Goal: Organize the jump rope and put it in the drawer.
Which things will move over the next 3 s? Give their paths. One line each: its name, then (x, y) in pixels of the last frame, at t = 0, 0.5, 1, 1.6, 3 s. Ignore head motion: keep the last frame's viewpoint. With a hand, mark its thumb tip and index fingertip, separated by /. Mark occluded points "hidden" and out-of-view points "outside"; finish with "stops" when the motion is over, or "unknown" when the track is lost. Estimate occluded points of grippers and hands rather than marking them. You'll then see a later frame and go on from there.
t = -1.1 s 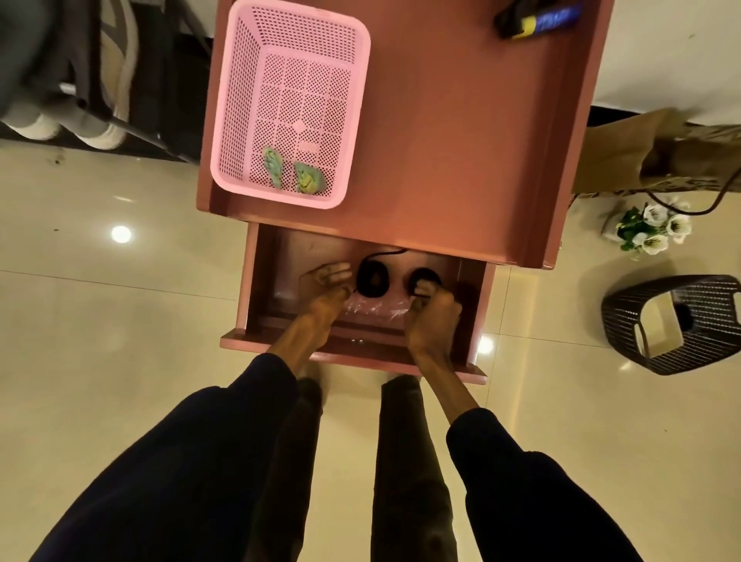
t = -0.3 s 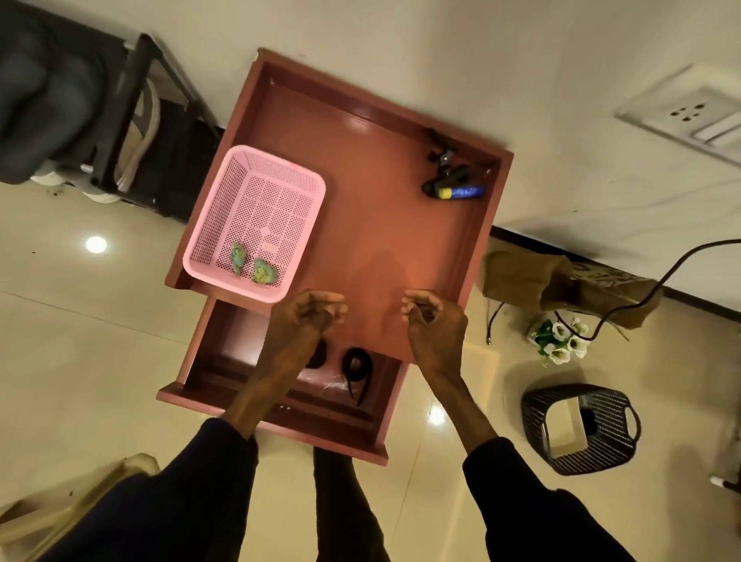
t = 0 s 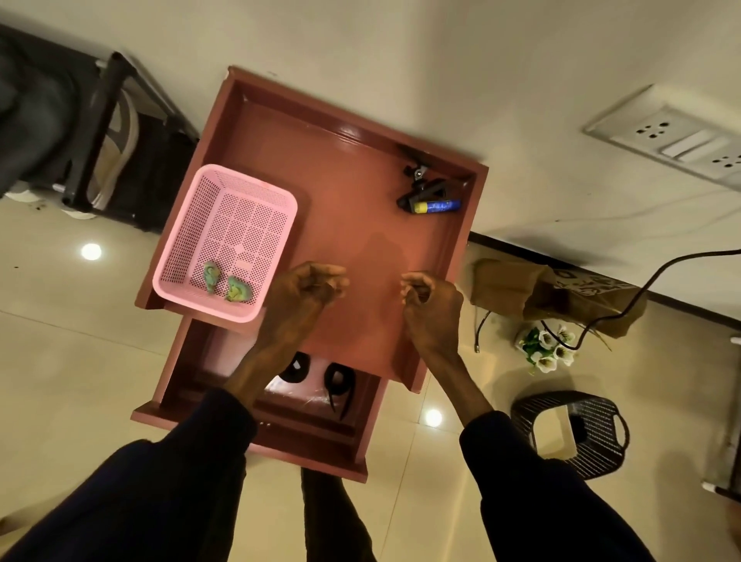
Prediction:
black clamp mount: (419, 189) (418, 185) (380, 252) (233, 370) (235, 346)
blue glue stick with yellow cap: (437, 206) (432, 204) (402, 280) (275, 380) (255, 357)
left hand: (338, 286)/(339, 275) (421, 204)/(419, 206) (383, 273)/(389, 278) (235, 390)/(238, 387) (243, 435)/(260, 398)
right hand: (410, 288)/(403, 274) (444, 214)/(442, 195) (408, 293)/(411, 281) (266, 388)/(276, 381) (308, 425)/(313, 396)

